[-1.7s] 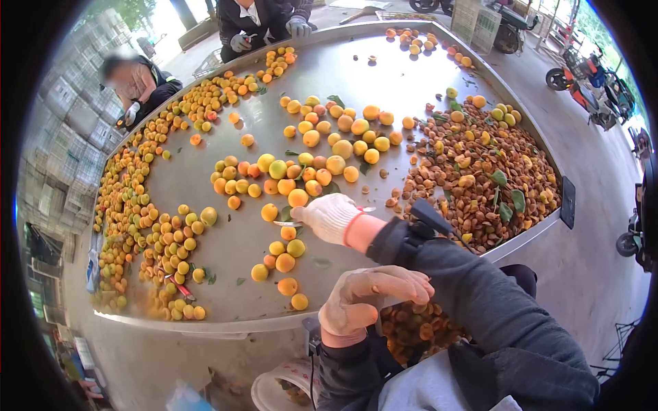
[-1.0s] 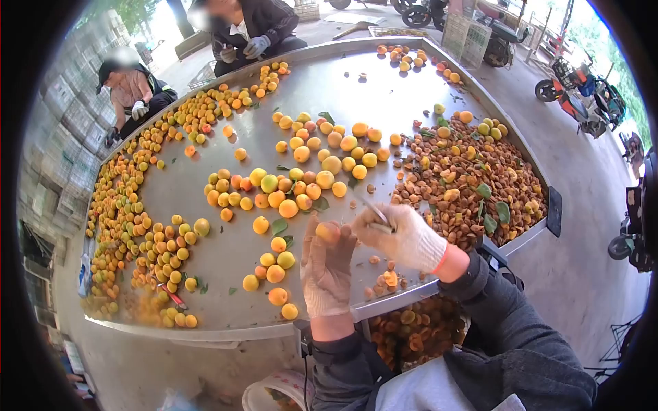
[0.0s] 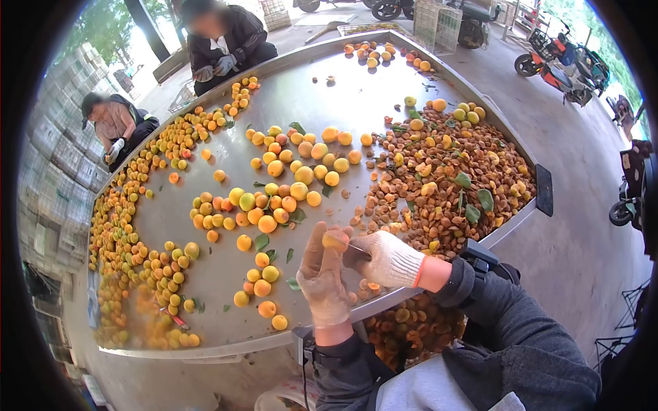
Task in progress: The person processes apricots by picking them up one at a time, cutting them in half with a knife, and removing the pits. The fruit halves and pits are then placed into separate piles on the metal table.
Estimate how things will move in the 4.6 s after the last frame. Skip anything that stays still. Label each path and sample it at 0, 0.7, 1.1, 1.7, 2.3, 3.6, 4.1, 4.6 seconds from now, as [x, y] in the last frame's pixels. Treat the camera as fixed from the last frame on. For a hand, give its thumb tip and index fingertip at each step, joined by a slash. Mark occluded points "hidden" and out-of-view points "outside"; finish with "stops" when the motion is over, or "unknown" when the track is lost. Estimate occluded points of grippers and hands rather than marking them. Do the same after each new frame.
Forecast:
curved knife with red handle: [360, 251] [367, 262] [399, 253] [386, 226] [392, 258] [367, 252] [362, 248] [357, 249]
blushed orange apricot: [335, 241] [347, 249] [347, 250] [373, 255] [327, 245] [349, 242] [345, 238] [341, 242]
left hand: [326, 241]/[323, 226] [362, 250]/[343, 230] [364, 249]/[347, 226] [390, 263]/[370, 227] [323, 251]/[332, 236] [354, 250]/[340, 231] [351, 244]/[339, 225] [349, 245]/[334, 229]
right hand: [355, 265]/[348, 257] [362, 272]/[350, 260] [388, 271]/[382, 269] [373, 245]/[367, 242] [377, 274]/[368, 267] [359, 268]/[355, 259] [352, 259]/[347, 250] [357, 276]/[354, 278]

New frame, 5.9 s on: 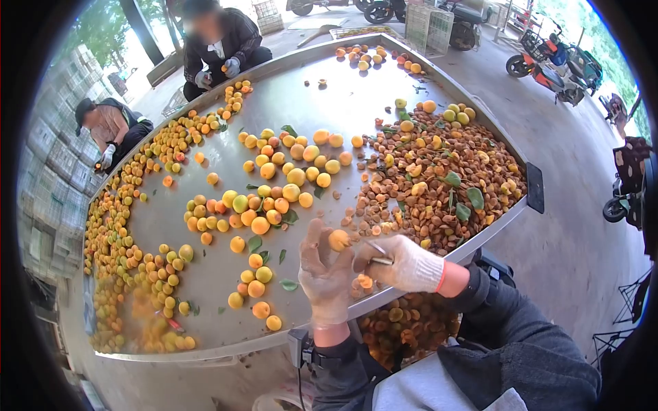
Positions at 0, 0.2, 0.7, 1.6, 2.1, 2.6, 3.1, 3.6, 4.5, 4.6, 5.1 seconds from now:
curved knife with red handle: [380, 256] [374, 262] [365, 254] [363, 264] [369, 251] [368, 262] [395, 253] [372, 218] [383, 222] [381, 222] [358, 233]
blushed orange apricot: [338, 240] [344, 245] [347, 244] [346, 250] [356, 250] [346, 248] [333, 239] [358, 236] [370, 241] [368, 241] [341, 249]
left hand: [348, 247]/[319, 223] [356, 255]/[314, 221] [357, 251]/[315, 219] [365, 254]/[323, 222] [377, 260]/[341, 220] [355, 253]/[339, 233] [345, 245]/[328, 222] [368, 250]/[360, 227] [379, 253]/[368, 234] [372, 251]/[368, 233] [339, 247]/[345, 234]
right hand: [370, 270]/[361, 267] [370, 274]/[358, 272] [355, 266]/[344, 265] [350, 275]/[339, 267] [364, 283]/[356, 283] [355, 268]/[351, 263] [384, 273]/[377, 273] [364, 244]/[355, 240] [373, 245]/[368, 248] [370, 245]/[363, 246] [350, 248]/[347, 241]

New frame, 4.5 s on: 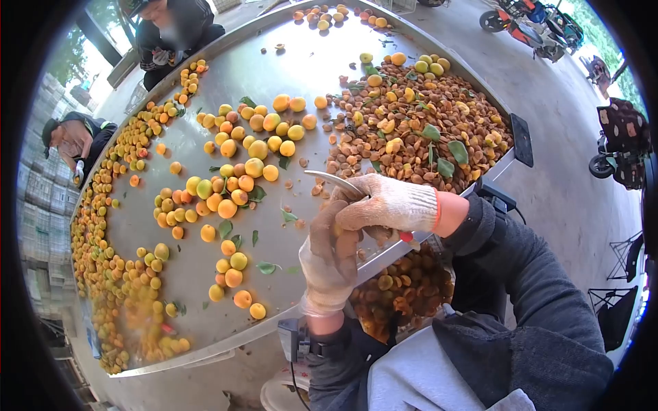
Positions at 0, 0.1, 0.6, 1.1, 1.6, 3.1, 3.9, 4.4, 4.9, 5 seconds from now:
curved knife with red handle: [352, 190] [349, 191] [323, 206] [346, 198] [481, 260] hidden [530, 210] [423, 308] [446, 200] [451, 175]
blushed orange apricot: [339, 214] [336, 215] [306, 227] [296, 229] [462, 207] hidden [544, 163] hidden hidden hidden
left hand: [352, 227]/[337, 205] [342, 226]/[335, 205] [303, 227]/[309, 210] [261, 233]/[289, 205] [341, 232]/[327, 208] [350, 250]/[343, 235] [380, 269]/[377, 258] [416, 338]/[424, 318] [243, 311]/[230, 301] [231, 302]/[214, 300]
right hand: [342, 219]/[338, 222] [338, 220]/[332, 221] [316, 226]/[313, 216] [327, 224]/[319, 221] [465, 212]/[457, 202] unknown

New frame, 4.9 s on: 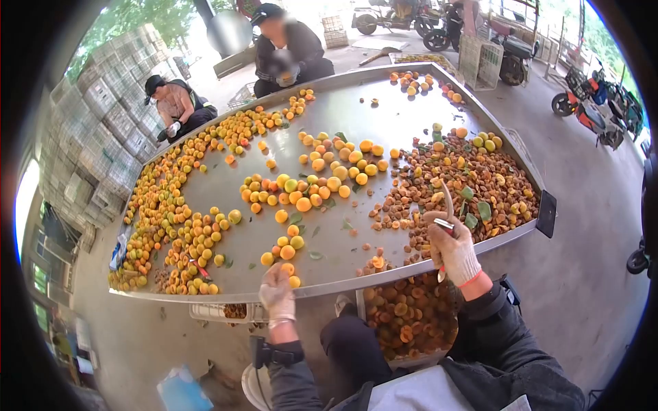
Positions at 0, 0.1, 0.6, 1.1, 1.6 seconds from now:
curved knife with red handle: [447, 220] [457, 209] [455, 197] [449, 205] [426, 222]
yellow-orange apricot: [294, 282] [294, 282] [294, 282] [299, 276] [385, 221]
orange apricot: [287, 269] [287, 269] [344, 231] [381, 225] hidden
yellow-green apricot: [297, 242] [297, 242] [353, 218] [384, 206] [384, 206]
yellow-orange apricot: [267, 259] [267, 259] [324, 229] [339, 245] [339, 245]
orange apricot: [287, 252] [287, 252] [341, 220] [364, 211] [364, 211]
yellow-orange apricot: [293, 231] [293, 231] [347, 207] [401, 180] [401, 180]
small yellow apricot: [283, 241] [283, 241] [329, 206] [341, 201] [341, 201]
left hand: [286, 270]/[280, 262] [276, 267]/[263, 262] [315, 236]/[306, 229] [312, 282]/[302, 275] [375, 221]/[375, 210]
right hand: [431, 226]/[425, 219] [441, 212]/[437, 205] [441, 201]/[437, 194] [437, 210]/[433, 202] [417, 231]/[413, 223]

